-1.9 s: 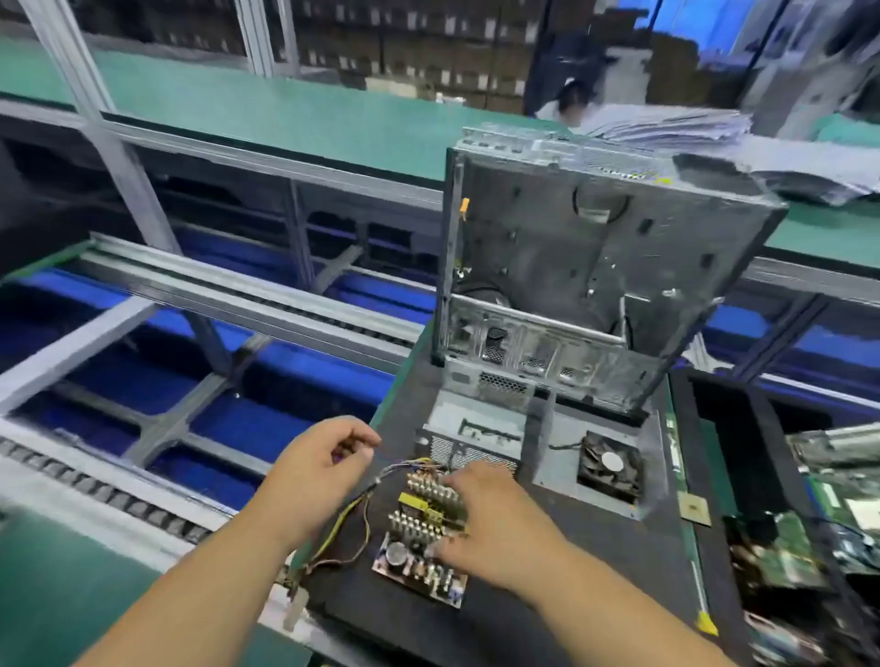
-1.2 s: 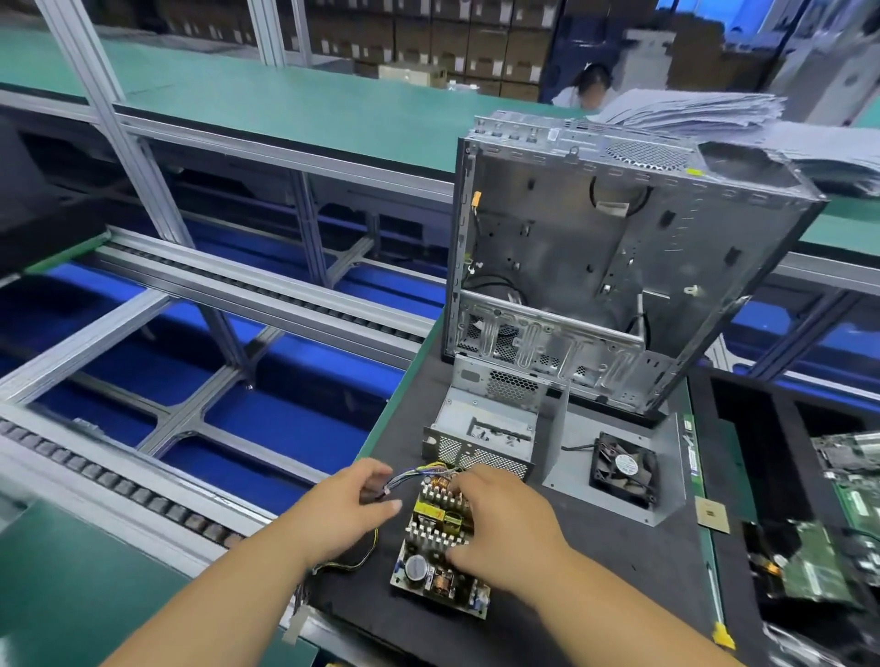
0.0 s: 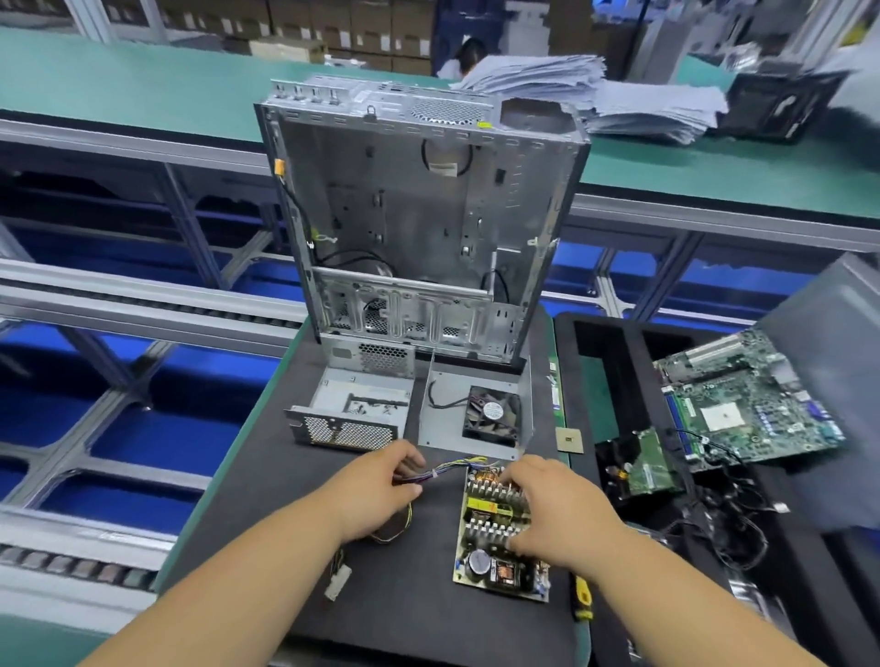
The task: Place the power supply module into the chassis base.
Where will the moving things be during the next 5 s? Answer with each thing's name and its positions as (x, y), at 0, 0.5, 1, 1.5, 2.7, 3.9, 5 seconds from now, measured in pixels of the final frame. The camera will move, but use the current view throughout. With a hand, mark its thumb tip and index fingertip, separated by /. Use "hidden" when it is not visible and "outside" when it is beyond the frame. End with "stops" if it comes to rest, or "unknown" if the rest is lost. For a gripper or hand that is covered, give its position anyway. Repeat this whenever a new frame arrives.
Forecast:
power supply circuit board with cables: (500, 532) (499, 475) stops
perforated metal chassis base: (357, 402) (357, 402) (352, 400) (319, 405) (327, 395) (326, 386) (334, 368)
bunch of small screws: (357, 407) (357, 407) (357, 407) (357, 407) hidden (331, 413) (335, 389)
left hand: (415, 490)/(424, 471) (323, 397)/(334, 386) (294, 399)/(291, 426) (280, 397)/(273, 419) (277, 392)/(277, 402) (280, 380)/(270, 391) (312, 374)/(274, 350)
right hand: (507, 537)/(495, 476) (414, 418)/(424, 412) (374, 417)/(360, 412) (319, 429)/(314, 420) (315, 411)/(314, 401) (345, 408)/(346, 400) (345, 410)/(350, 392)

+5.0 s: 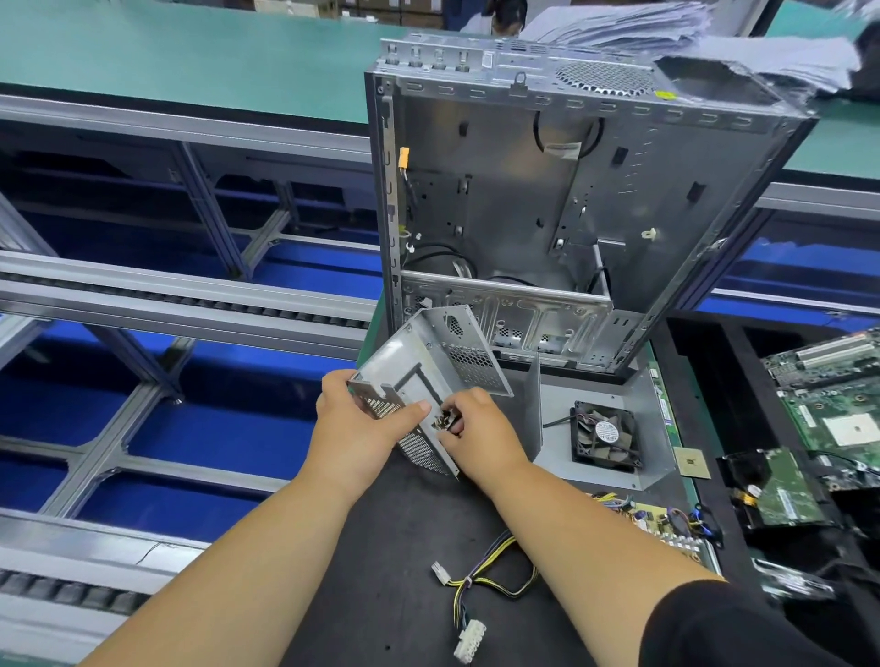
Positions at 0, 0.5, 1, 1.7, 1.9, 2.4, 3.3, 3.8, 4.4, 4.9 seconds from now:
perforated metal chassis base: (424, 385) (439, 383) (445, 384) (459, 381) (463, 379) (455, 369) (382, 357) (387, 386) (492, 460) (446, 503)
left hand: (428, 407)/(371, 374) (447, 422)/(386, 362) (454, 435)/(401, 365) (453, 458)/(413, 370) (455, 459)/(417, 368) (439, 453)/(401, 365) (378, 408)/(320, 352) (329, 400)/(339, 407) (436, 521)/(444, 503) (372, 557)/(379, 541)
right hand: (439, 433)/(442, 412) (448, 421)/(445, 417) (448, 415)/(445, 410) (452, 417)/(449, 411) (467, 411)/(464, 401) (428, 439)/(424, 415) (449, 420)/(439, 415) (459, 403)/(456, 421) (544, 544)/(540, 531) (601, 554)/(573, 517)

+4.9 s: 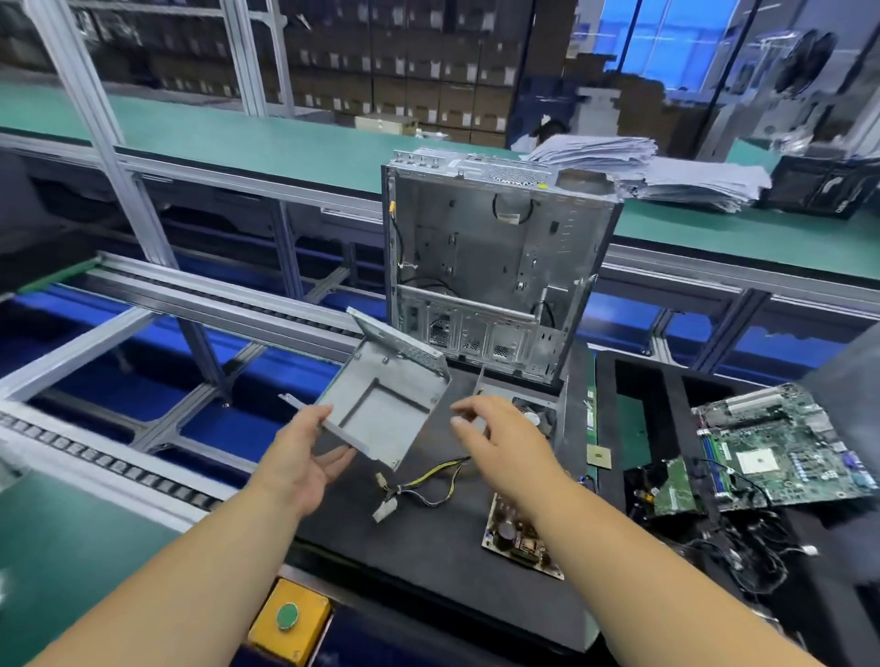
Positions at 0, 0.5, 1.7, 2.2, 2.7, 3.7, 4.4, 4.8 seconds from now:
power supply circuit board with cables: (523, 531) (523, 531) (527, 515) (531, 497) (592, 382) (569, 394) (526, 388) (505, 454)
perforated metal chassis base: (381, 395) (331, 404) (328, 403) (329, 408) (389, 436) (479, 509) (453, 497) (453, 497)
left hand: (330, 408)/(337, 409) (314, 393)/(329, 398) (329, 379)/(336, 389) (324, 380)/(329, 388) (384, 403)/(388, 408) (463, 473)/(471, 480) (446, 367)/(481, 402) (442, 341)/(450, 357)
right hand: (455, 418)/(449, 406) (473, 428)/(477, 430) (502, 518)/(534, 460) (515, 500)/(531, 452) (575, 382)/(613, 336) (554, 386)/(592, 342) (512, 380)/(543, 335) (488, 451)/(509, 402)

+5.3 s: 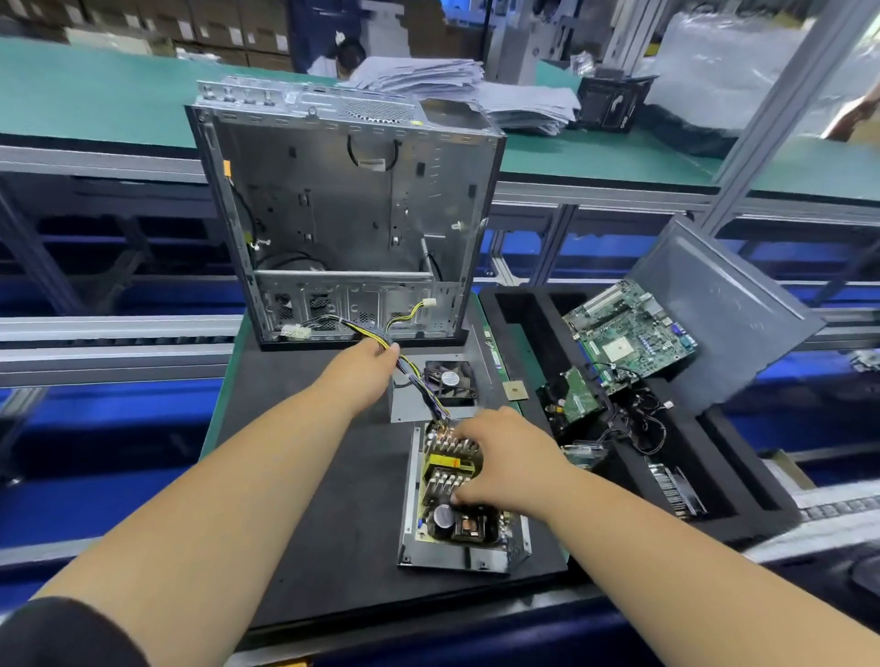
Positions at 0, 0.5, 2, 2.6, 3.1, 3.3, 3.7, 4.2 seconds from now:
power supply circuit board with cables: (459, 484) (451, 494) (451, 506) (452, 510) (448, 505) (445, 507) (445, 509) (436, 490)
left hand: (394, 341)/(388, 366) (402, 369)/(380, 396) (446, 518)/(447, 454) (453, 525)/(452, 461) (393, 438)/(394, 437) (393, 406)/(397, 412) (378, 429)/(384, 426) (408, 432)/(395, 424)
right hand: (451, 494)/(448, 431) (442, 500)/(437, 441) (485, 451)/(476, 412) (453, 523)/(447, 460) (451, 514)/(449, 453) (451, 515)/(446, 453) (448, 516)/(444, 456) (437, 496)/(423, 440)

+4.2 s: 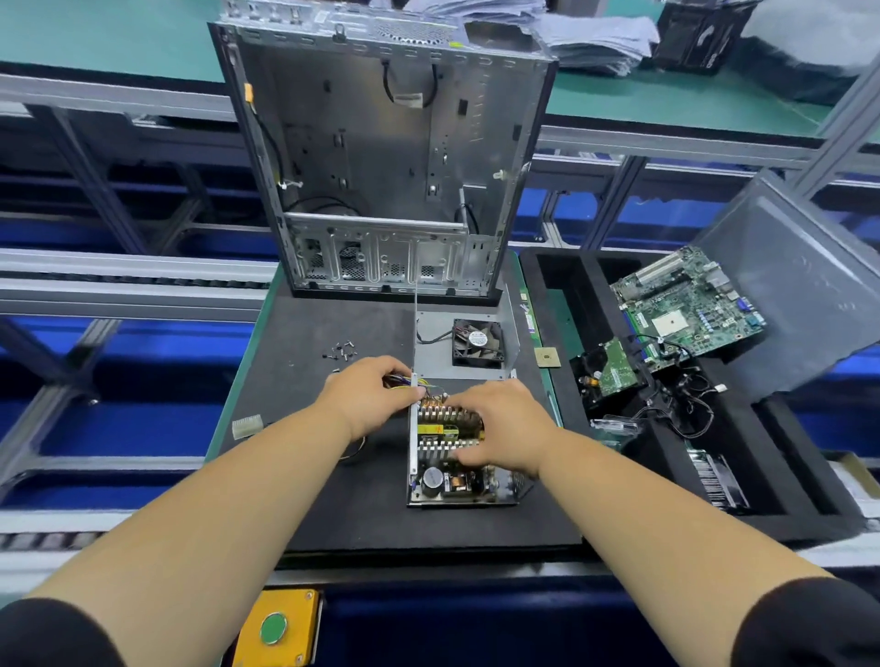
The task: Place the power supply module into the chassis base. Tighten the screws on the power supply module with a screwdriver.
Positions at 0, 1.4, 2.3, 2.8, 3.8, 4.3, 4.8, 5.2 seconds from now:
yellow and black screwdriver: (572, 454) (572, 454) (572, 454) (597, 448) (431, 279) (438, 273) (446, 261) (452, 245)
single small screw: hidden hidden hidden hidden hidden hidden (396, 322) (390, 283)
left hand: (425, 387)/(414, 378) (420, 383)/(408, 375) (436, 359)/(442, 336) (463, 361)/(478, 338) (361, 348)/(368, 342) (404, 376)/(406, 365) (395, 323)/(392, 319) (382, 291)/(386, 285)
right hand: (450, 454)/(442, 398) (448, 449)/(440, 395) (564, 412)/(569, 404) (573, 424)/(576, 416) (440, 300)/(445, 290) (449, 296)/(455, 289) (461, 286)/(462, 278) (474, 263)/(470, 269)

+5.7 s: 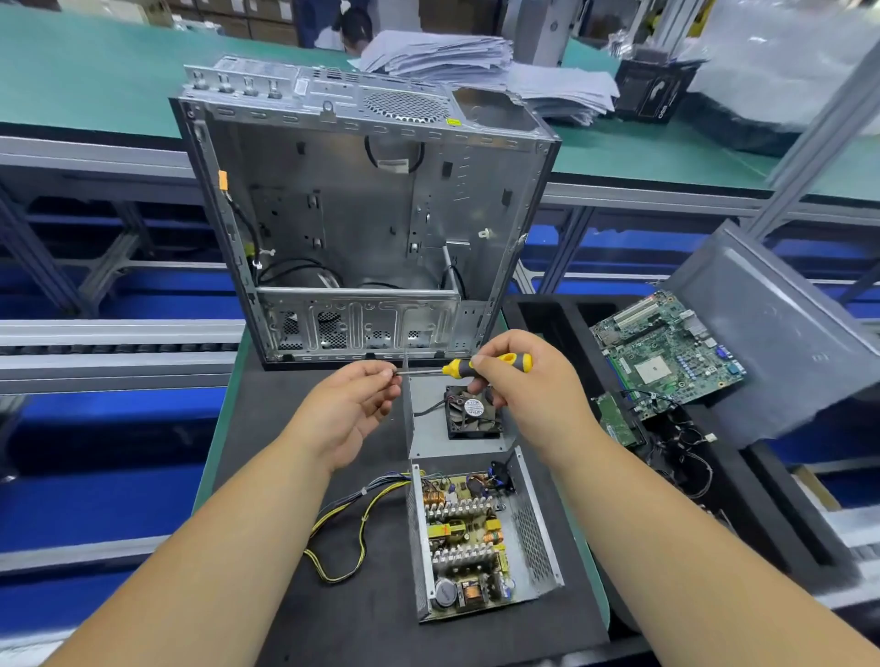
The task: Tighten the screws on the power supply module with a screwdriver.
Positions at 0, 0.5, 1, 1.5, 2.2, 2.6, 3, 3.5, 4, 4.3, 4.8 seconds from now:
yellow and black screwdriver: (463, 367) (454, 379) (552, 434) (645, 533) (630, 558) (591, 586) (573, 591) (564, 594) (559, 592) (545, 594) (553, 592)
single small screw: (399, 373) (392, 376) (445, 424) (502, 516) (555, 575) (550, 624) (536, 627) (532, 625) hidden hidden hidden
left hand: (389, 374)/(396, 369) (382, 380)/(385, 375) (434, 426)/(442, 424) (489, 521)/(502, 517) (482, 541)/(490, 488) (507, 545)/(487, 476) (504, 550)/(485, 488) stops
right hand: (477, 360)/(475, 362) (473, 371)/(470, 375) (557, 409)/(563, 417) (632, 499)/(639, 503) (623, 525)/(639, 528) (580, 557)/(593, 550) (566, 564)/(575, 553) (556, 566)/(564, 555) (551, 572)/(543, 570) (522, 556)/(551, 542) (538, 553)/(544, 532)

